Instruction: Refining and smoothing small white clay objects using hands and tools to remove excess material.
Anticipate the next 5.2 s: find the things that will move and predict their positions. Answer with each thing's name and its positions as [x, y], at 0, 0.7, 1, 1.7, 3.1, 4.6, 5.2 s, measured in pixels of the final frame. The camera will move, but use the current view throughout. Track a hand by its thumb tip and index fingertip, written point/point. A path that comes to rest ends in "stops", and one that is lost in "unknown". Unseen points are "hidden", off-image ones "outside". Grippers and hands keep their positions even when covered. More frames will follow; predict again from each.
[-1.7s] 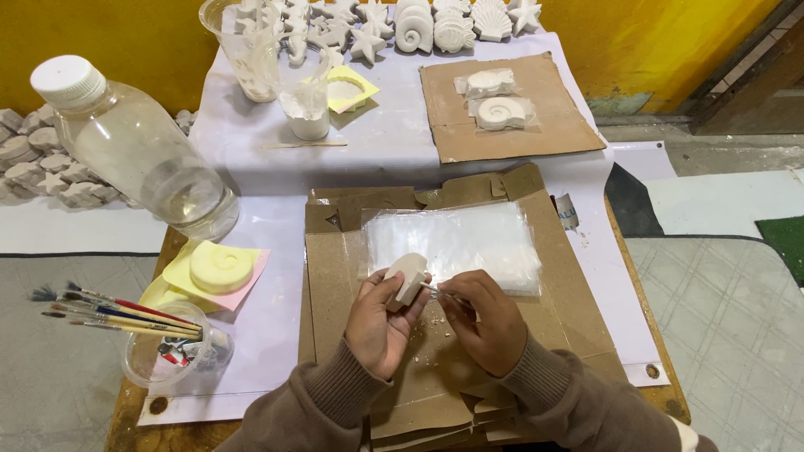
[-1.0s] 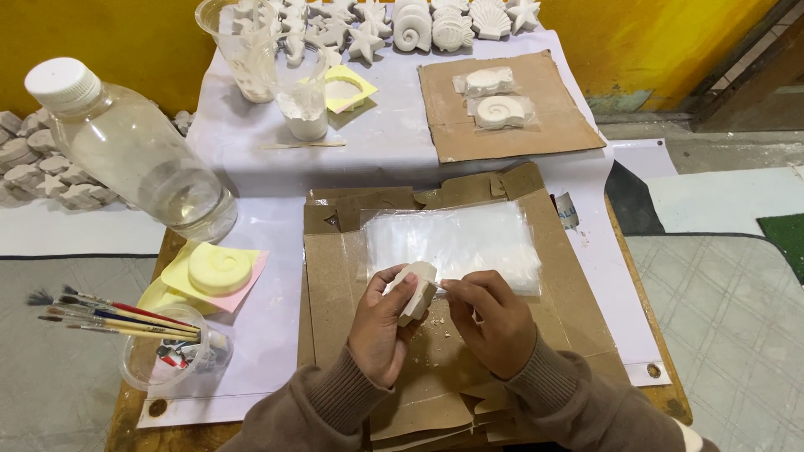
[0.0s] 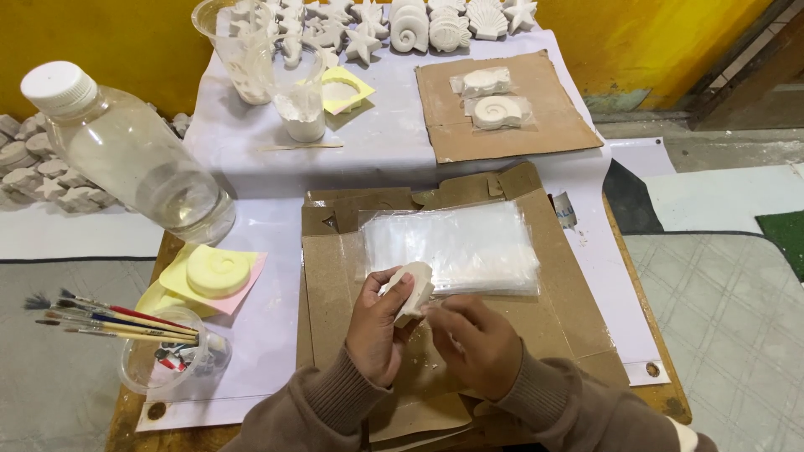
white clay scallop shell: [412, 290] [410, 288] [410, 287] [413, 289] [409, 285] [551, 218] [547, 225]
flat wooden craft stick: [428, 308] [432, 295] [430, 293] [438, 290] [425, 298] [618, 209] [562, 249]
left hand: [408, 277]/[398, 270] [405, 274]/[395, 271] [406, 274]/[396, 273] [408, 275]/[399, 271] [402, 270]/[399, 258] [540, 223]/[542, 182] [527, 214]/[545, 192]
right hand: [434, 322]/[430, 310] [438, 309]/[437, 296] [441, 306]/[436, 293] [446, 299]/[445, 280] [436, 309]/[432, 294] [636, 230]/[635, 212] [578, 260]/[575, 248]

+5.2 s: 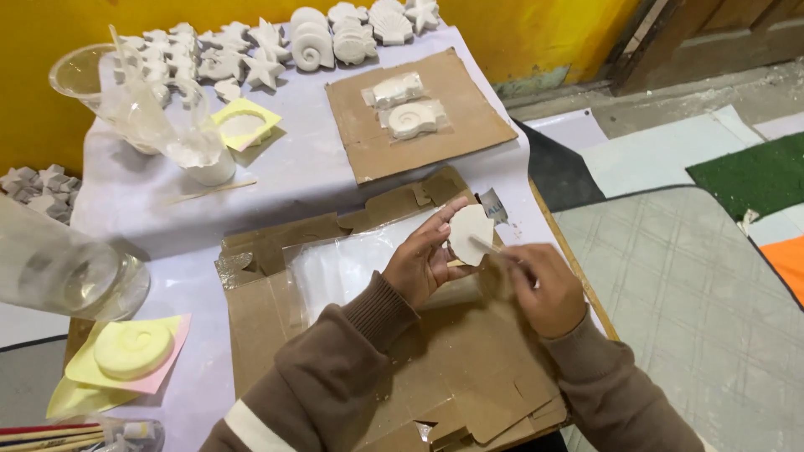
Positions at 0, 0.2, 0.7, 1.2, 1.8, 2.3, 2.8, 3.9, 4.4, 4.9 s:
white clay scallop shell: [471, 234] [475, 236] [479, 241] [476, 240] [445, 199] [488, 218] [487, 203] [378, 295] [366, 292] [344, 312]
flat wooden craft stick: [495, 251] [518, 228] [495, 244] [523, 222] [471, 307] [454, 341] stops
left hand: [447, 227]/[465, 199] [455, 229]/[471, 202] [454, 228]/[473, 208] [459, 232]/[474, 206] [436, 201]/[432, 164] [463, 196]/[478, 186] [468, 176]/[478, 170] [363, 306]/[369, 297] [324, 326]/[332, 273] [291, 305]/[338, 293]
right hand: [509, 261]/[504, 251] [535, 241]/[533, 231] [514, 254]/[509, 246] [540, 236]/[536, 228] [487, 311]/[478, 294] [517, 239]/[524, 179] [506, 284]/[475, 215] [461, 316]/[438, 225] [379, 290]/[383, 239] [349, 390]/[320, 321]

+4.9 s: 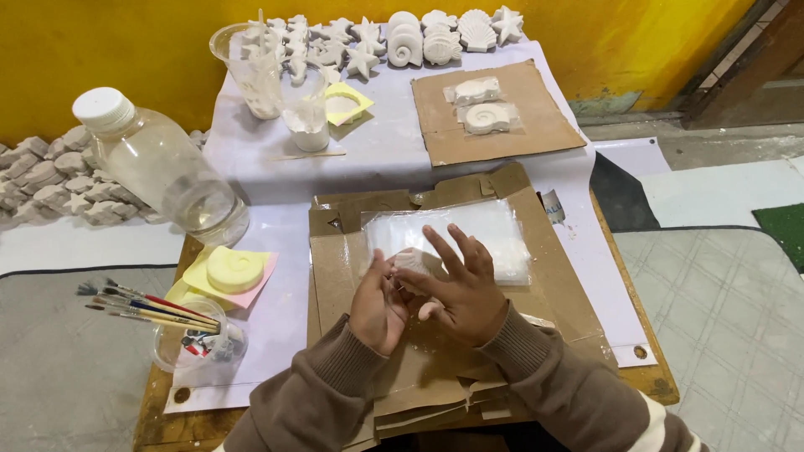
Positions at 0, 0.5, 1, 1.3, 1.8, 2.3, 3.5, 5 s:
white clay scallop shell: [413, 267] [424, 275] [427, 284] [431, 291] [433, 313] [422, 290] [392, 263] [421, 296]
left hand: [373, 252]/[409, 252] [432, 291]/[419, 264] [436, 300]/[421, 279] [437, 306]/[425, 282] [442, 328]/[441, 303] [422, 304]/[415, 269] [383, 261]/[383, 247] [419, 288]/[416, 267]
right hand: [417, 325]/[397, 267] [467, 280]/[447, 227] [476, 309]/[433, 271] [476, 326]/[431, 285] [518, 297]/[446, 323] [496, 313]/[472, 285] [443, 335]/[443, 252] [500, 311]/[472, 248]

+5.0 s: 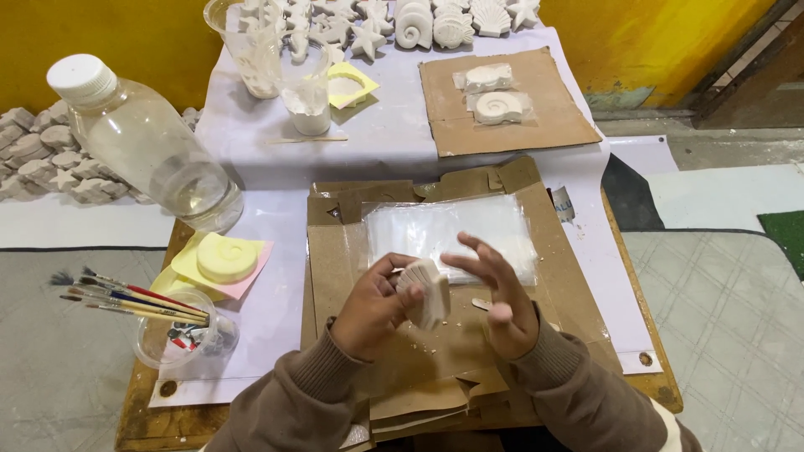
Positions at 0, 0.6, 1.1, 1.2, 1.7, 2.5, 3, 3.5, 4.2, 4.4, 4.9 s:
white clay scallop shell: [425, 294] [417, 292] [414, 290] [420, 292] [418, 299] [438, 290] [439, 284] [441, 284] [445, 286] [441, 281] [388, 244]
left hand: [423, 285]/[420, 262] [411, 285]/[406, 262] [445, 309]/[423, 279] [440, 309]/[422, 281] [445, 315]/[433, 288] [413, 281]/[423, 261] [432, 297]/[426, 268] [437, 304]/[427, 265] [442, 324]/[423, 262] [440, 319]/[420, 262] [353, 247]/[379, 234]
right hand: [510, 315]/[482, 246] [511, 327]/[521, 243] [473, 357]/[456, 302] [476, 331]/[454, 255] [471, 374]/[443, 301] [462, 271]/[459, 243] [523, 291]/[468, 231] [522, 287]/[471, 224] [500, 282]/[462, 231] [459, 283]/[452, 253] [487, 264]/[477, 229]

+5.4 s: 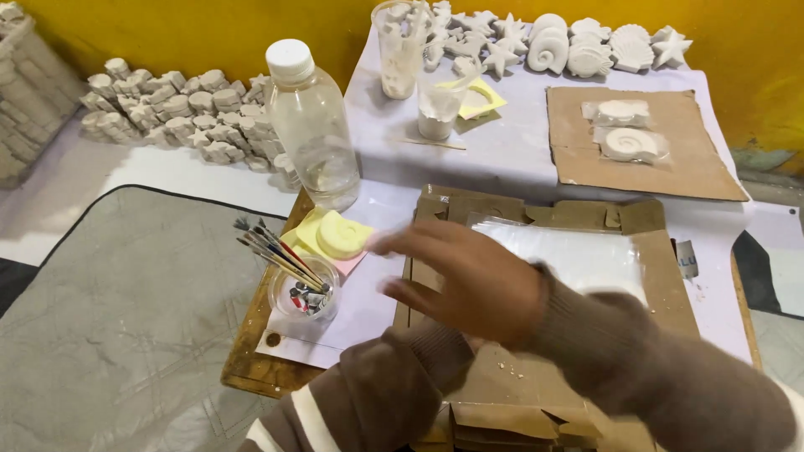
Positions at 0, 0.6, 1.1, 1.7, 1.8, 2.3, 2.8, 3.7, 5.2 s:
white clay scallop shell: [505, 261] [504, 259] [513, 289] [520, 304] [523, 307] [527, 311] [525, 312] [529, 318] hidden
red-handled paintbrush: [289, 252] [290, 243] [611, 262] [695, 368] [688, 371] [680, 390] [640, 408] [701, 381] [424, 268]
left hand: [459, 260]/[492, 273] [467, 241]/[503, 243] [490, 258]/[528, 255] [503, 277]/[528, 267] [510, 282]/[534, 269] [514, 283]/[541, 274] [519, 290]/[542, 282] [513, 286]/[548, 283] [495, 259]/[527, 275]
right hand: [384, 292]/[371, 250] [266, 226]/[264, 219] [614, 212]/[580, 273] [572, 303]/[576, 289] [567, 307]/[584, 307] [545, 324]/[567, 330] [541, 330]/[565, 323] [556, 326]/[579, 326] [450, 256]/[445, 256]

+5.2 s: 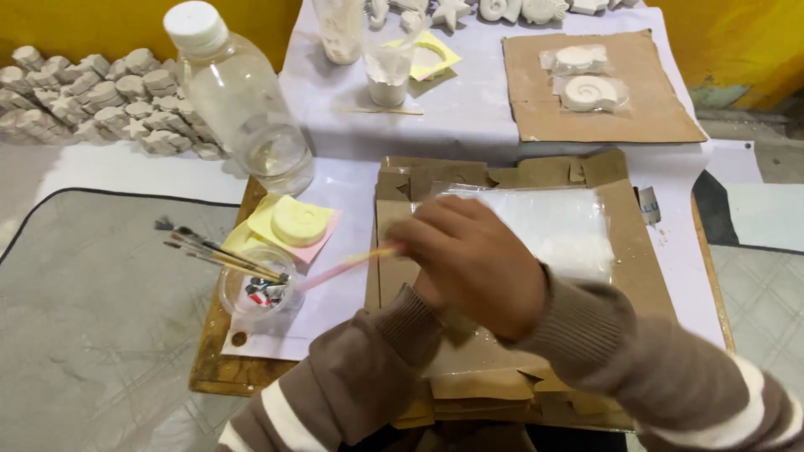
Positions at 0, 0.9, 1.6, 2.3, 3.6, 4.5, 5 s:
white clay scallop shell: hidden [482, 237] [465, 260] [489, 273] [616, 221] [590, 250] [577, 268]
red-handled paintbrush: [371, 256] hidden [244, 251] stops
clear plastic bag: [540, 232] [540, 232] [540, 232] [540, 232] [540, 232] [523, 248] [525, 256]
left hand: [453, 233]/[489, 245] [438, 216]/[486, 224] [440, 222]/[483, 229] [483, 249]/[497, 251] [453, 236]/[454, 214] [464, 225]/[462, 229] [477, 258]/[486, 263]
right hand: [396, 241]/[391, 241] [270, 258]/[251, 246] [490, 298]/[486, 237] [491, 286]/[492, 279] [664, 201]/[610, 200] [612, 210]/[576, 198] [552, 253]/[551, 252]

